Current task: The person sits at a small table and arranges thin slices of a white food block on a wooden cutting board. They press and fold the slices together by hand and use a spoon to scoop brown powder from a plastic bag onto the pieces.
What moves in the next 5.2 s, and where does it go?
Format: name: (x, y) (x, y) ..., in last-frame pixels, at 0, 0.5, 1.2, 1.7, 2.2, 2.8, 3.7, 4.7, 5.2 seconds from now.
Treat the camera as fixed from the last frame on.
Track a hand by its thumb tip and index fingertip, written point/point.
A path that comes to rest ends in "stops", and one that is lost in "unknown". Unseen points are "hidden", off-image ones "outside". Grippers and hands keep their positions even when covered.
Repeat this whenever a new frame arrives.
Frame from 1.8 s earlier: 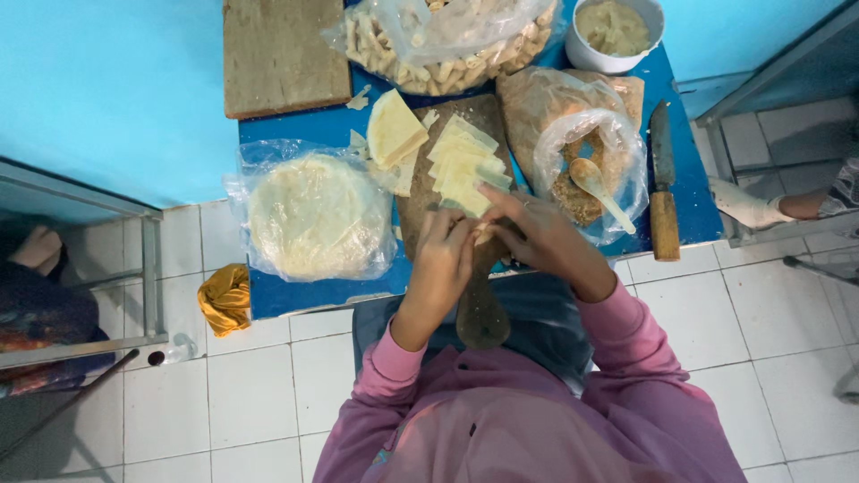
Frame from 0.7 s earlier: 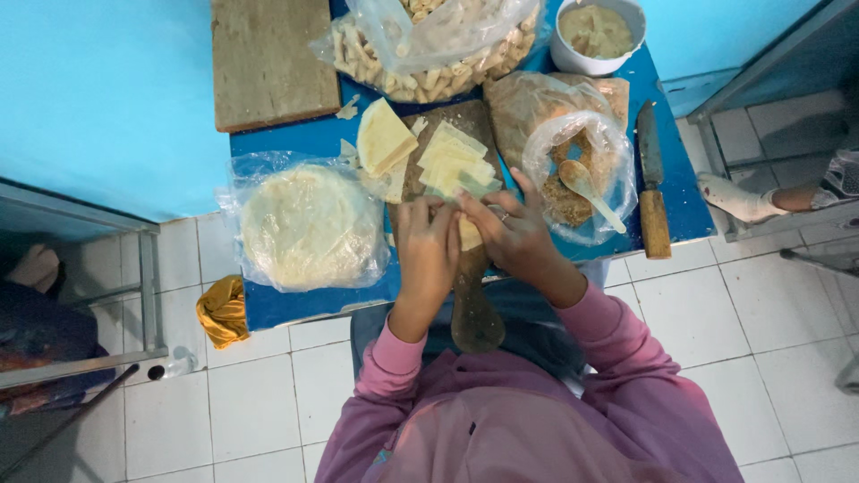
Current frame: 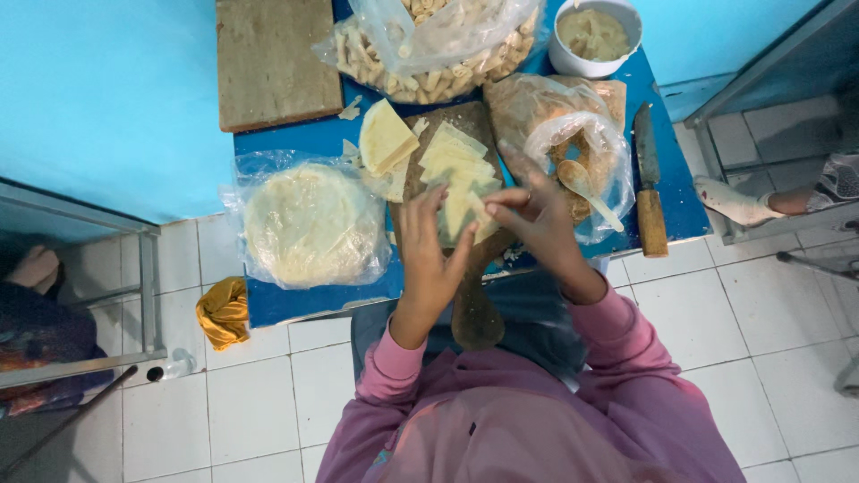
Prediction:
pale plastic spoon: (588, 192) (586, 190) (585, 189) (582, 181) (601, 184) (599, 201) (484, 245) (589, 211) (585, 187)
thin pale wrapper slice: hidden (474, 220) (474, 220) (468, 225) (464, 226) (490, 219) (462, 253) (469, 252) (471, 252)
left hand: (470, 223)/(443, 184) (461, 227)/(429, 188) (452, 229)/(442, 225) (446, 236)/(437, 219) (447, 235)/(442, 214) (482, 216)/(477, 192) (436, 253)/(425, 228) (449, 251)/(443, 238) (455, 264)/(456, 250)
right hand: (492, 208)/(508, 150) (533, 162)/(540, 107) (594, 211)/(616, 177) (602, 182)/(617, 158) (638, 190)/(664, 169) (640, 208)/(665, 192) (517, 246)/(535, 223) (609, 204)/(645, 187) (494, 255)/(505, 224)

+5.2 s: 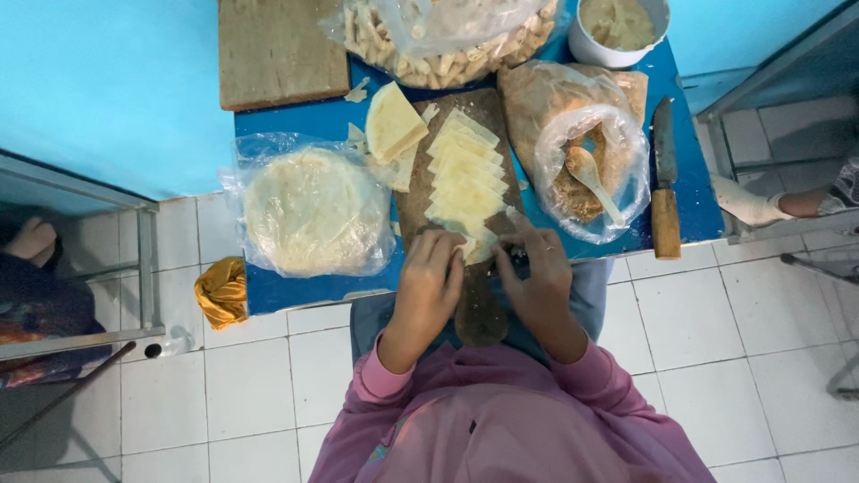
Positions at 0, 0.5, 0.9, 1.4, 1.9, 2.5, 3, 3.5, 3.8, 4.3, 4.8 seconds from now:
thin pale wrapper slice: (475, 244) (474, 243) (473, 243) (471, 241) (469, 235) (467, 235) (465, 227) (458, 210) (467, 217) hidden hidden
left hand: (458, 255)/(460, 241) (459, 258)/(463, 242) (461, 258)/(463, 242) (462, 256)/(465, 242) (463, 253)/(461, 242) (457, 241)/(459, 234) (453, 236)/(455, 227) (447, 218)/(447, 193) (467, 229)/(450, 193) (458, 218)/(443, 191) (454, 203)/(444, 189)
right hand: (498, 247)/(511, 216) (480, 249)/(507, 207) (479, 265)/(485, 223) (485, 254)/(484, 214) (477, 249)/(468, 221) (480, 238)/(468, 202) (476, 231)/(465, 202) (475, 216)/(464, 180) (482, 222)/(493, 163) (576, 96)/(636, 14) (602, 203)/(625, 175)

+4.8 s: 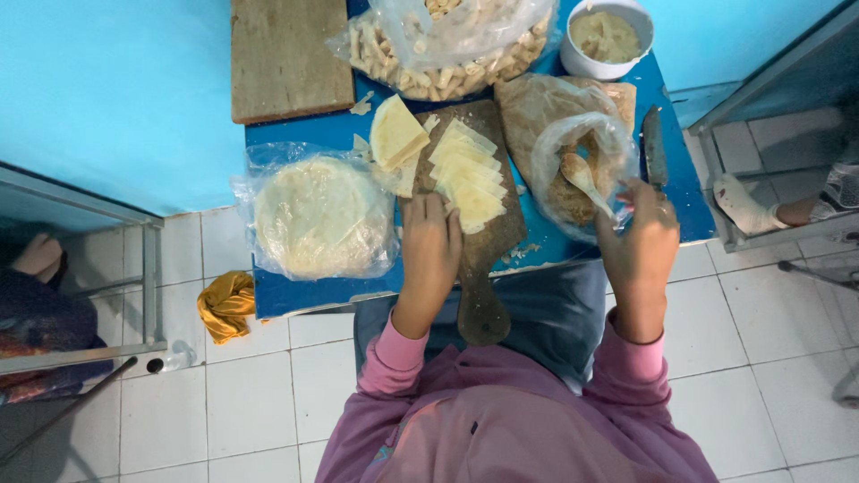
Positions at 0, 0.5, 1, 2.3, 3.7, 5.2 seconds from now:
pale plastic spoon: (589, 186) (587, 176) (588, 189) (486, 243) (590, 190) (590, 190)
thin pale wrapper slice: (476, 212) (469, 235) (460, 250) (468, 257) (475, 254) (468, 245)
left hand: (455, 212)/(445, 199) (453, 230)/(444, 213) (439, 255)/(429, 242) (445, 254)/(439, 253) (460, 266)/(465, 252) (464, 265)/(465, 250)
right hand: (599, 210)/(620, 182) (616, 191)/(637, 164) (622, 194)/(646, 171) (532, 256)/(556, 236) (498, 257)/(510, 222) (479, 256)/(474, 214)

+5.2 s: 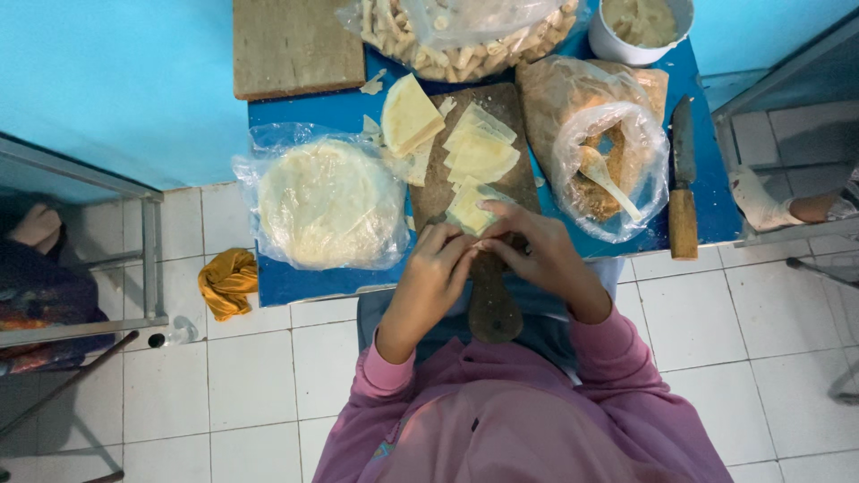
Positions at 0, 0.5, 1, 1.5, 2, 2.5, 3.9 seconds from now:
thin pale wrapper slice: (476, 233) (476, 243) (476, 241) (476, 240) (470, 227) (466, 212) hidden
left hand: (472, 254)/(474, 239) (469, 252)/(469, 239) (470, 241)/(469, 235) (469, 240)/(471, 233) (465, 232)/(465, 222) (460, 223)/(458, 194) (456, 239)/(443, 227)
right hand: (488, 245)/(485, 202) (488, 239)/(484, 193) (485, 250)/(483, 219) (488, 237)/(482, 200) (477, 234)/(478, 199) (482, 225)/(476, 196) (610, 184)/(630, 163)

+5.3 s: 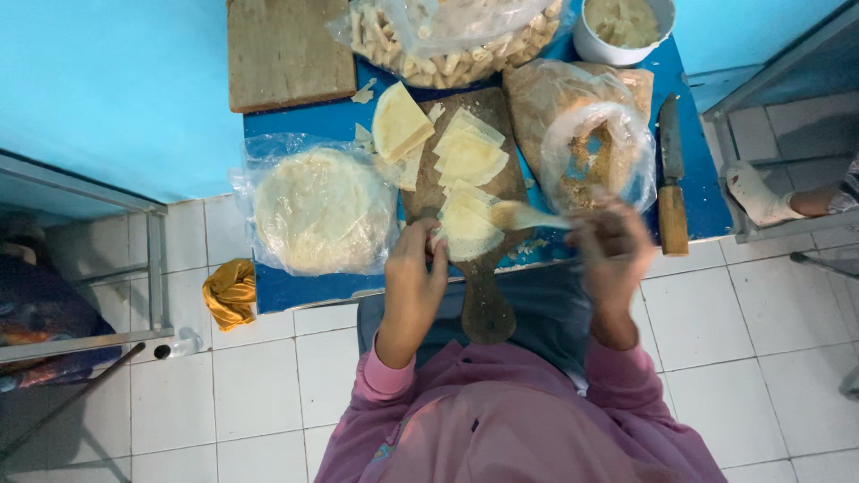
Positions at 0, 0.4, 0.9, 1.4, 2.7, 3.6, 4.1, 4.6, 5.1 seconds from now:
pale plastic spoon: (532, 217) (491, 230) (512, 221) (596, 187) stops
thin pale wrapper slice: (468, 239) (469, 241) (471, 242) (476, 244) (472, 236) (471, 237) (466, 231) (464, 227) (460, 212)
left hand: (441, 241)/(435, 223) (444, 239)/(438, 221) (453, 239)/(446, 225) (459, 249)/(463, 236) (469, 261)/(470, 239) (466, 250)/(465, 237) (458, 241)/(462, 235) (458, 233)/(461, 224) (451, 217)/(450, 191)
right hand: (583, 221)/(599, 197) (531, 244)/(551, 224) (559, 229)/(581, 210) (572, 224)/(587, 204) (486, 255)/(483, 230) (481, 242)/(478, 219) (480, 240)/(470, 196) (473, 233)/(467, 202) (472, 220)/(465, 190)

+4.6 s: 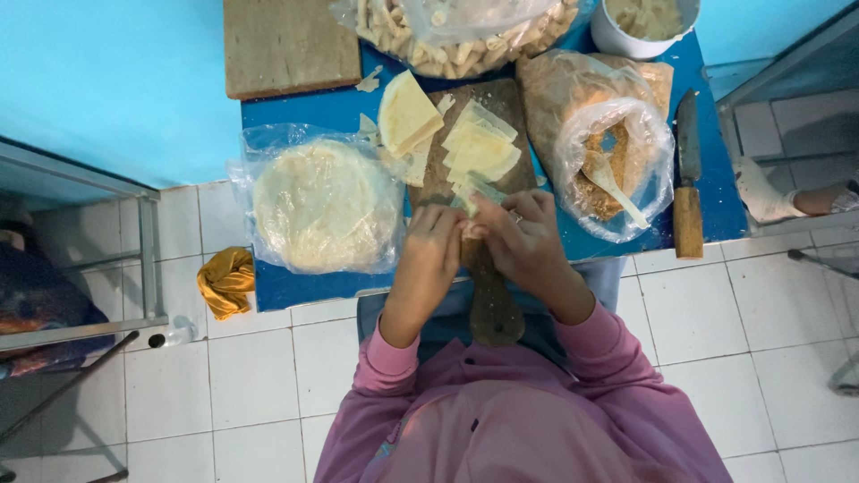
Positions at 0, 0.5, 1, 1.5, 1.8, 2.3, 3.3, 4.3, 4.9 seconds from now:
pale plastic spoon: (613, 188) (613, 188) (613, 188) (613, 188) (605, 177) (613, 163) (516, 218) (613, 202) (608, 184)
thin pale wrapper slice: hidden hidden hidden (479, 214) (479, 214) (479, 214) (469, 225) (479, 229) (481, 232)
left hand: (462, 227)/(465, 219) (455, 211)/(455, 184) (478, 230)/(462, 190) (459, 224)/(459, 196) (456, 226)/(439, 208) (454, 221)/(450, 214) (446, 235)/(438, 219) (464, 234)/(458, 225) (461, 238)/(462, 227)
right hand: (477, 228)/(472, 197) (477, 214)/(470, 184) (492, 230)/(485, 177) (607, 125)/(677, 21) (610, 186)/(629, 162) (627, 177)/(645, 155) (559, 220)/(572, 205) (631, 217)/(661, 215) (504, 231)/(514, 193)

